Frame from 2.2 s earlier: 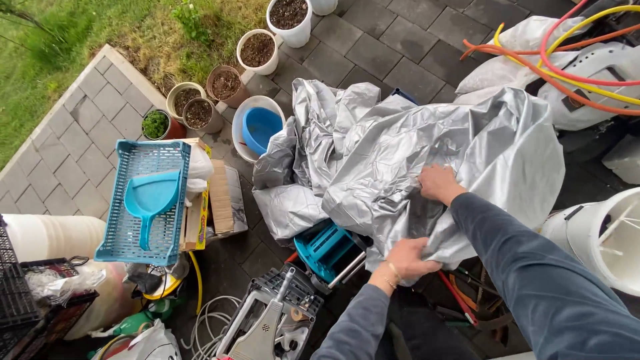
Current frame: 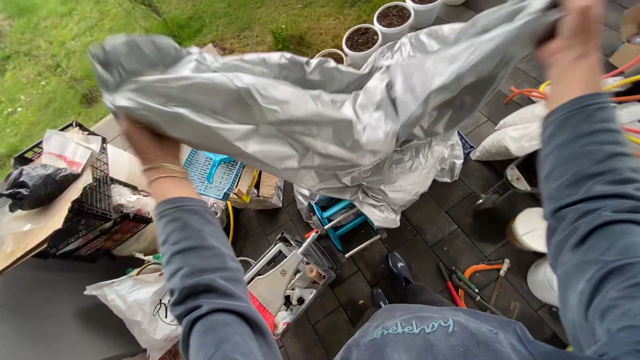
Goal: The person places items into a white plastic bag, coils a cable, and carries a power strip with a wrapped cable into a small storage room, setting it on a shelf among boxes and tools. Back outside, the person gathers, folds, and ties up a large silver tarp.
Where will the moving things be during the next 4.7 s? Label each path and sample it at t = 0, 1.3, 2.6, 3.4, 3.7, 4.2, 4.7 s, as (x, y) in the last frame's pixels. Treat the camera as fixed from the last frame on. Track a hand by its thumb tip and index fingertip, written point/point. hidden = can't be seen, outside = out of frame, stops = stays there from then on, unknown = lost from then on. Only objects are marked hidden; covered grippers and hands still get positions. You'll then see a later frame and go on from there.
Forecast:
large silver tarp: (340, 120) (387, 160) (381, 163) (362, 149) (343, 158) (316, 198) (329, 206)
left hand: (173, 106)/(170, 99) (383, 127)/(362, 75) (238, 167)/(217, 160) (252, 140)/(257, 147) (211, 199)/(214, 206) (133, 264)/(129, 268) (158, 273)/(160, 274)

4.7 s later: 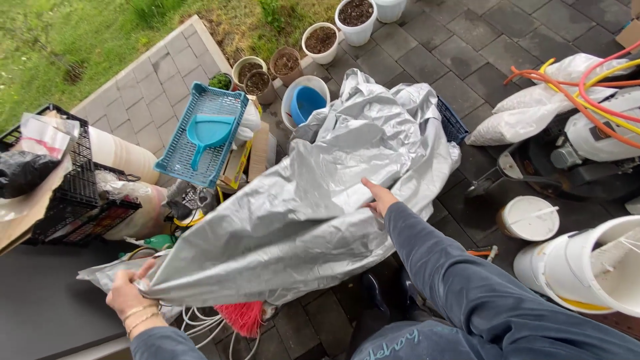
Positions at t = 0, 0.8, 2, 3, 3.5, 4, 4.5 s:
large silver tarp: (320, 200) (333, 187) (347, 214) (329, 226) (305, 251) (327, 230) (341, 222)
left hand: (142, 276)/(143, 278) (279, 170)/(257, 162) (371, 215)/(359, 206) (238, 278)/(245, 277) (148, 339)/outside (334, 191)/(301, 157) (317, 188)/(310, 188)
right hand: (363, 176)/(370, 188) (288, 189)/(282, 177) (406, 193)/(405, 185) (366, 162)/(371, 140) (341, 141)/(333, 137) (308, 146)/(314, 150) (325, 193)/(323, 175)

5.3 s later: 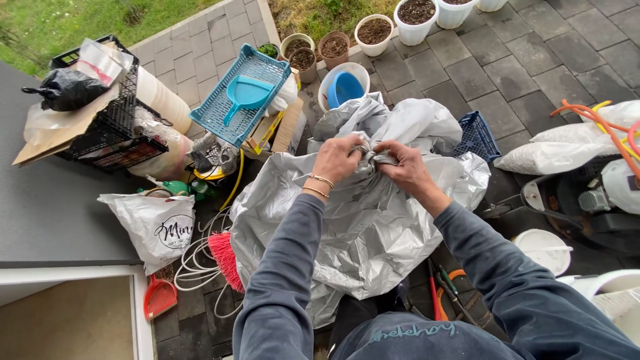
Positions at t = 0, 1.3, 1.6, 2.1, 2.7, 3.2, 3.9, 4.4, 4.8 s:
large silver tarp: (360, 210) (343, 217) (335, 217) (331, 214) (330, 215) (328, 214) (331, 211) stops
left hand: (357, 151)/(362, 145) (351, 165)/(364, 157) (340, 160)/(352, 159) (346, 156)/(343, 154) (340, 141)/(344, 139) (346, 160)/(343, 137) (355, 154)/(349, 140) (355, 147)/(352, 140) (343, 136)/(339, 133)
right hand: (377, 166)/(374, 150) (371, 166)/(369, 153) (368, 157)/(370, 151) (364, 160)/(364, 147) (360, 159)/(357, 150) (366, 158)/(371, 150) (369, 149)/(368, 139) (359, 141)/(363, 126) (359, 128)/(354, 138)

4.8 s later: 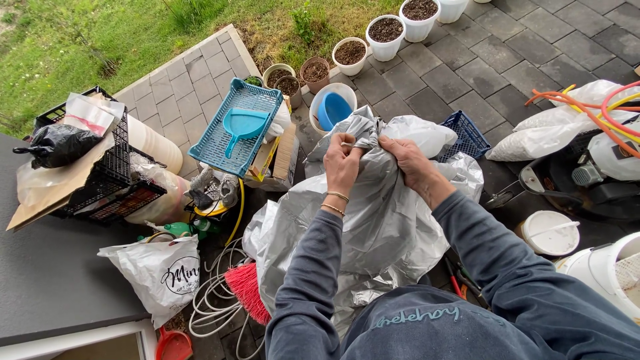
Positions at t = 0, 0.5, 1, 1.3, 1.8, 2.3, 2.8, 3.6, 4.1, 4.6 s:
large silver tarp: (365, 220) (363, 219) (361, 224) (364, 223) (384, 220) (395, 216) (406, 208) (412, 201) (404, 203) (402, 198)
left hand: (360, 146)/(356, 144) (345, 153)/(343, 146) (363, 162)/(366, 159) (360, 165)/(362, 160) (375, 171)/(373, 166) (383, 154)/(381, 156) (384, 149)/(384, 147) (372, 132)/(371, 129) (393, 140)/(382, 134) (340, 109)/(342, 115)
right hand: (377, 136)/(373, 146) (379, 158)/(377, 158) (376, 168)/(376, 169) (375, 168)/(375, 168) (389, 165)/(383, 165) (403, 151)/(397, 135) (417, 149)/(415, 146) (434, 133)/(419, 119) (403, 140)/(398, 127) (407, 136)/(411, 128)

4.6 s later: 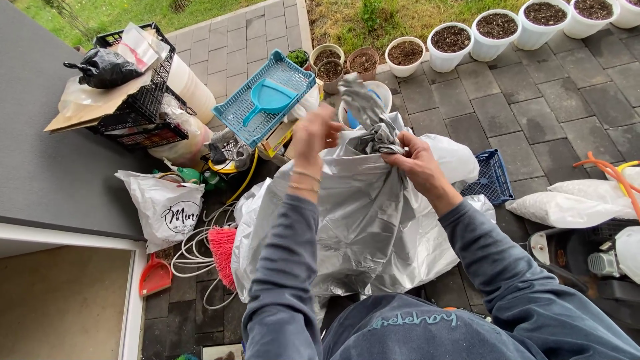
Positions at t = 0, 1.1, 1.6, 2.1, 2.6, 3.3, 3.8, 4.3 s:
large silver tarp: (360, 215) (370, 212) (366, 221) (329, 229) (292, 225) (210, 257) (224, 236) (266, 210)
left hand: (328, 111)/(333, 118) (343, 236)/(339, 227) (288, 208)/(271, 193) (174, 197)/(173, 189) (36, 205)/(36, 214) outside outside outside
right hand: (385, 158)/(393, 151) (487, 146)/(485, 141) (517, 197)/(519, 200) (469, 267)/(495, 271) (448, 267)/(444, 265) (288, 168)/(288, 167) (317, 45)/(317, 46) (391, 34)/(384, 31)

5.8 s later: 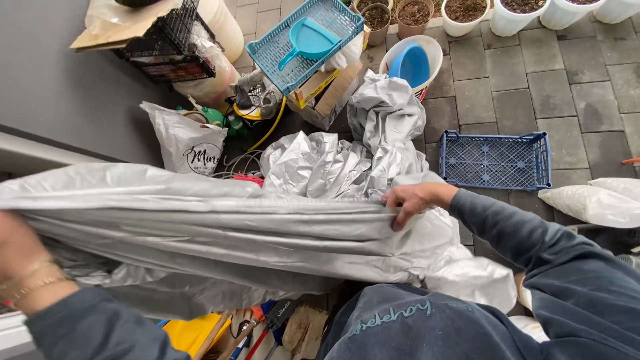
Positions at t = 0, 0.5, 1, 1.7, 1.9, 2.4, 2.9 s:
large silver tarp: (300, 225) (310, 190) (321, 149) (376, 188) (377, 189) (353, 188) (322, 185)

